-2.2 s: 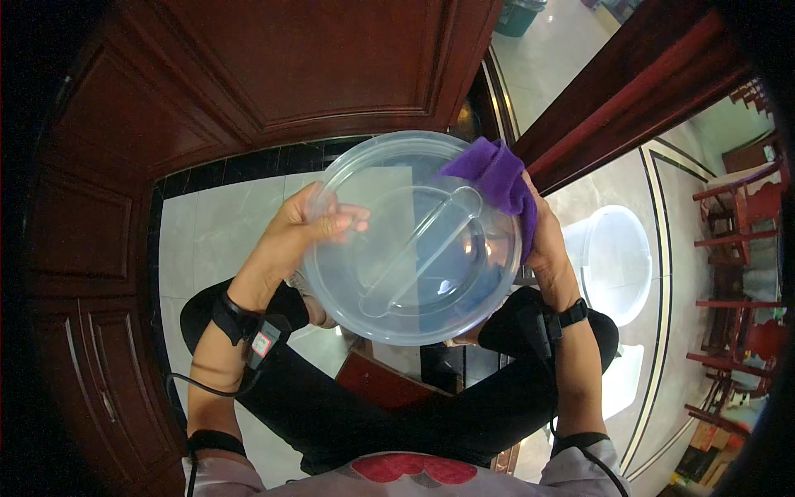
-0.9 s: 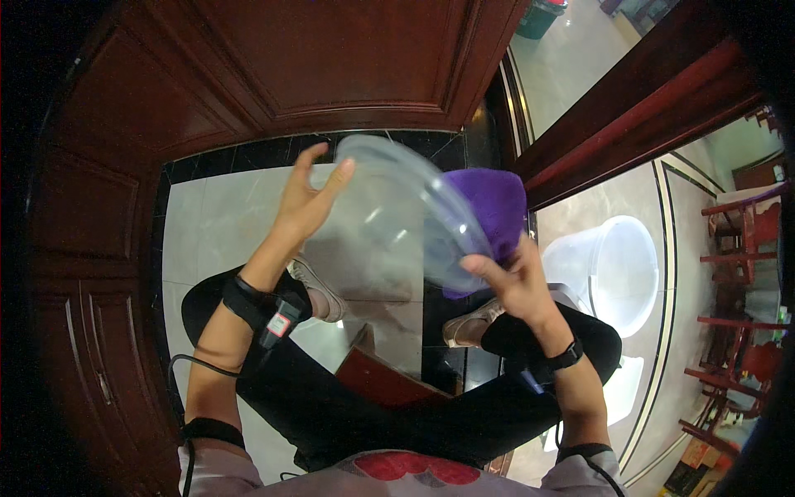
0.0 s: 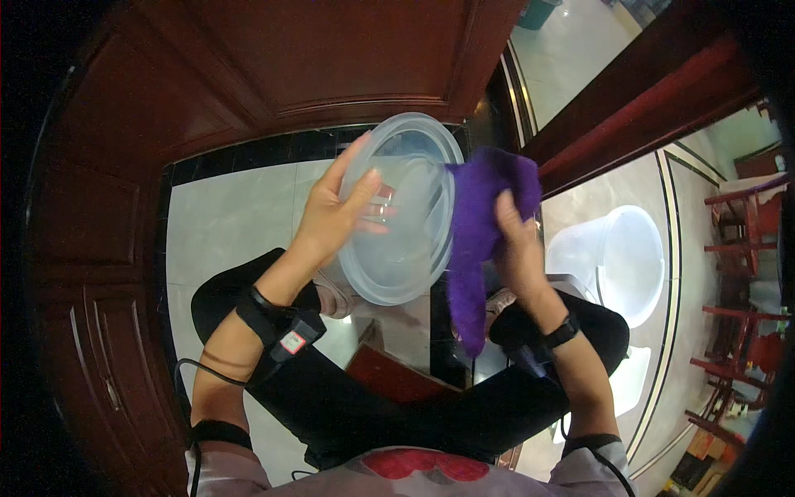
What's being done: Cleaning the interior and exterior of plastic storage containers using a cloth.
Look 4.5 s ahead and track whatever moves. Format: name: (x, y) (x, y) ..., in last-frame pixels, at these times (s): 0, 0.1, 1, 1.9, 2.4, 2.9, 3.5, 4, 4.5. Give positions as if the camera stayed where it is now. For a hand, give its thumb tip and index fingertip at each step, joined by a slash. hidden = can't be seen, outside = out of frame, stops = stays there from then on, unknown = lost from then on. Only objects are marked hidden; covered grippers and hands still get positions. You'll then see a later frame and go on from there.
round clear plastic lid: (400, 207) (433, 217) (451, 211) (445, 220) (413, 191) (391, 169) (464, 222) (476, 218) (476, 218)
purple cloth: (484, 224) (421, 252) (491, 213) (489, 172) (456, 223) (427, 298) (438, 284) (419, 270) (410, 229)
left hand: (380, 170)/(373, 139) (397, 173)/(391, 141) (403, 181)/(402, 139) (405, 211)/(394, 153) (367, 180)/(353, 131) (335, 161)/(313, 124) (383, 235)/(371, 191) (420, 287)/(411, 234) (397, 228)/(403, 227)
right hand: (503, 191)/(480, 191) (408, 256)/(412, 232) (521, 171)/(523, 157) (481, 175)/(491, 162) (448, 223)/(447, 231) (450, 254)/(410, 268) (449, 252)/(436, 254) (430, 234)/(410, 249) (586, 233)/(602, 226)

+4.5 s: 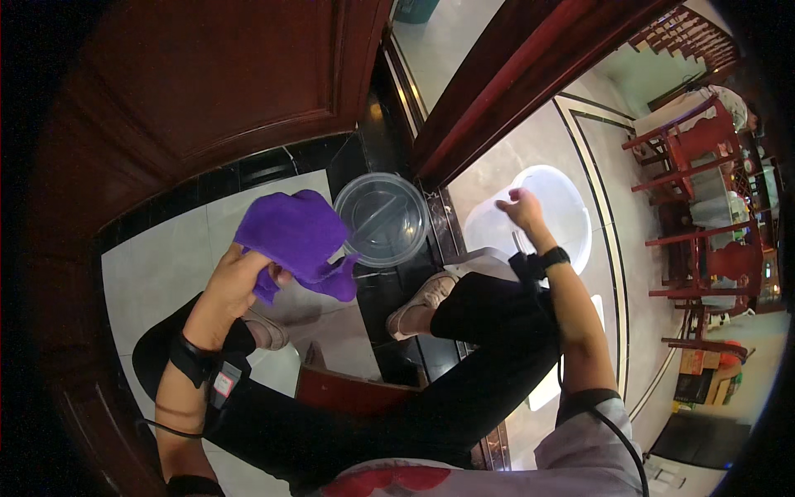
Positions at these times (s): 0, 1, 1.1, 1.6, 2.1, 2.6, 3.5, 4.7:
purple cloth: (296, 241) (233, 221) (230, 215) (223, 206) (260, 188) (279, 196) (294, 193) (316, 210)
white rectangular lid with clear panel: (484, 262) (484, 262) (484, 262) (525, 301) (524, 333) (524, 332) (534, 334) (576, 350)
left hand: (282, 243)/(288, 241) (156, 199)/(210, 160) (149, 198)/(204, 155) (165, 178)/(184, 162) (210, 162)/(233, 154) (232, 165)/(254, 160) (257, 162)/(272, 157) (308, 182)/(315, 177)
right hand: (494, 200)/(510, 190) (534, 230)/(525, 221) (515, 252)/(504, 238) (484, 295)/(477, 284) (498, 387)/(492, 376) (484, 386)/(487, 368) (533, 362)/(536, 368) (551, 260)/(540, 263)

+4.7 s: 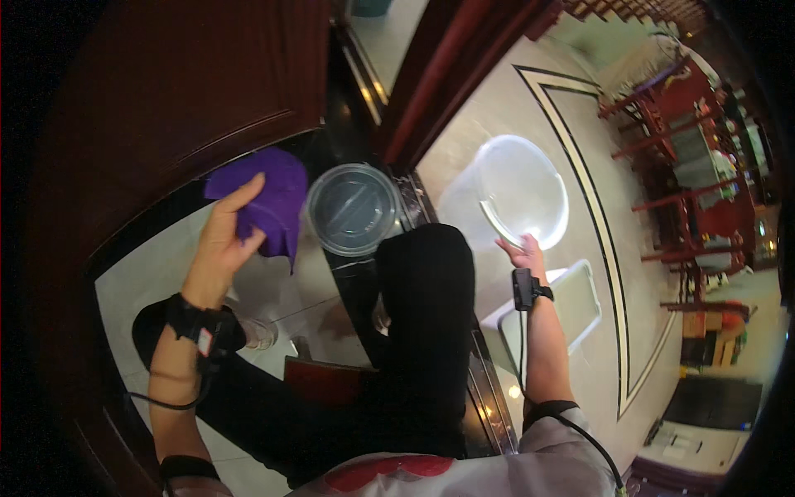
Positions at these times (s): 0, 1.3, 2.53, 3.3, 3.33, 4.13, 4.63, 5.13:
purple cloth: (268, 199) (315, 264) (344, 200) (363, 216) (361, 217) (344, 252) (364, 350) (321, 389)
clear plastic bucket with white handle: (507, 194) (337, 268) (361, 266) (376, 292) (377, 294) (373, 326) (371, 337) (371, 338)
left hand: (258, 172)/(265, 168) (253, 227)/(234, 176) (280, 307)/(277, 287) (290, 322)/(293, 302) (291, 320)/(292, 302) (293, 335)/(292, 312) (291, 336)/(283, 316) (307, 311)/(298, 308)
right hand: (524, 230)/(515, 235) (429, 287)/(419, 274) (319, 223)/(327, 215) (362, 236)/(368, 228) (365, 238)/(372, 230) (306, 272)/(301, 289) (372, 357)/(371, 352) (337, 407)/(317, 369)

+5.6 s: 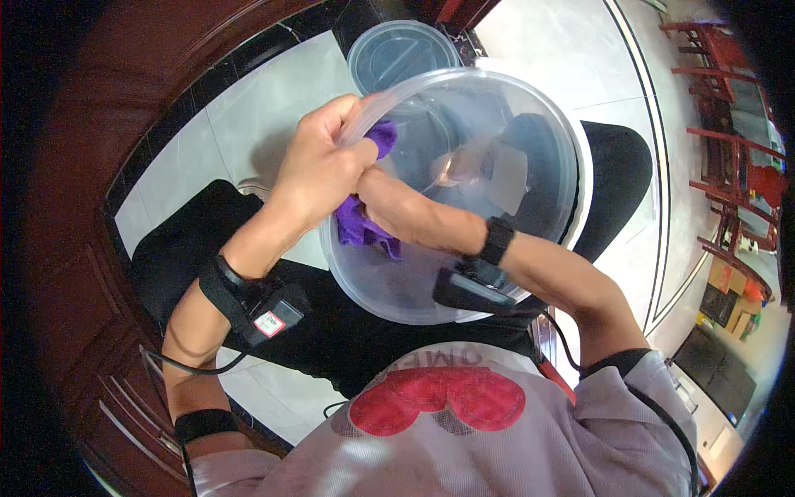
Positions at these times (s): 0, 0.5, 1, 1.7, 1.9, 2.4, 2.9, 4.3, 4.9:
purple cloth: (365, 214) (500, 246) (408, 157) (469, 124) (457, 248) (390, 264) (466, 137) (487, 124) (455, 130)
clear plastic bucket with white handle: (453, 195) (451, 201) (447, 205) (439, 204) (449, 200) (446, 209) (433, 213) (300, 109) (330, 144)
left hand: (369, 149)/(382, 134) (364, 156)/(379, 132) (395, 116)/(390, 132) (360, 155)/(372, 131) (371, 145)/(378, 131) (397, 142)/(392, 114) (373, 153)/(402, 105) (478, 172)/(472, 146) (449, 159)/(453, 132)
right hand: (343, 206)/(329, 213) (526, 278)/(510, 256) (370, 204)/(361, 199) (512, 150)/(490, 138) (479, 283)/(459, 262) (415, 281)/(384, 257) (479, 175)/(472, 149) (503, 111)/(452, 107) (456, 148)/(441, 128)

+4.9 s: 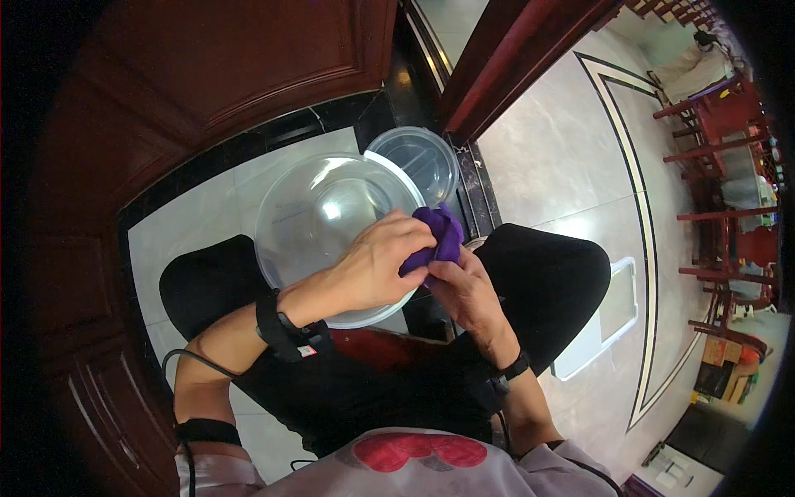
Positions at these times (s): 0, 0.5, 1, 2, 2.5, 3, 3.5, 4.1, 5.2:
purple cloth: (436, 240) (431, 201) (491, 247) (444, 188) (433, 192) (379, 227) (412, 138) (423, 189) (351, 166)
clear plastic bucket with white handle: (340, 236) (326, 206) (333, 210) (389, 192) (365, 189) (359, 155) (318, 170) (347, 209) (343, 196)
left hand: (427, 263)/(433, 242) (418, 225)/(431, 223) (408, 237)/(393, 199) (371, 265)/(388, 222) (391, 285)/(400, 254) (335, 199)/(323, 149) (331, 267)/(346, 192) (357, 308)/(372, 284) (336, 279)/(348, 218)
right hand: (435, 254)/(426, 237) (468, 269)/(470, 249) (512, 260)/(503, 258) (414, 200)/(428, 170) (416, 173)/(438, 155) (380, 208)/(382, 200) (399, 114)/(403, 120) (379, 173)/(404, 159) (336, 205)/(342, 168)

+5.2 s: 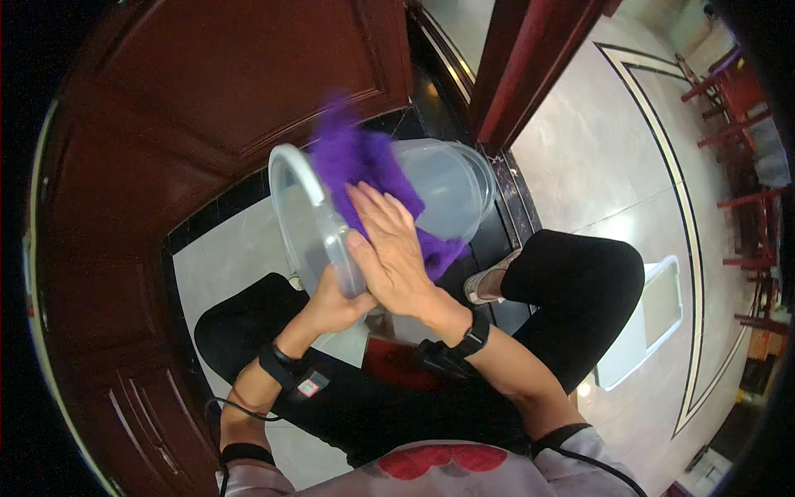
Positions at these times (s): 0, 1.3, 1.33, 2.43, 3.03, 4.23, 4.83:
purple cloth: (373, 189) (454, 253) (449, 258) hidden (588, 292) (400, 339) (403, 363)
clear plastic bucket with white handle: (370, 217) (338, 203) (338, 200) (382, 271) (404, 276) (437, 302) (445, 304)
left hand: (368, 296)/(376, 238) (240, 266)/(243, 209) (253, 255)/(251, 201) (280, 247)/(279, 220) (346, 266)/(354, 202) (383, 305)/(394, 250) (386, 299)/(395, 262)
right hand: (361, 227)/(365, 191) (455, 188)/(428, 198) (457, 196)/(428, 204) (484, 290)/(481, 277) (616, 265)/(615, 242) (378, 295)/(370, 302) (380, 325)/(366, 330)

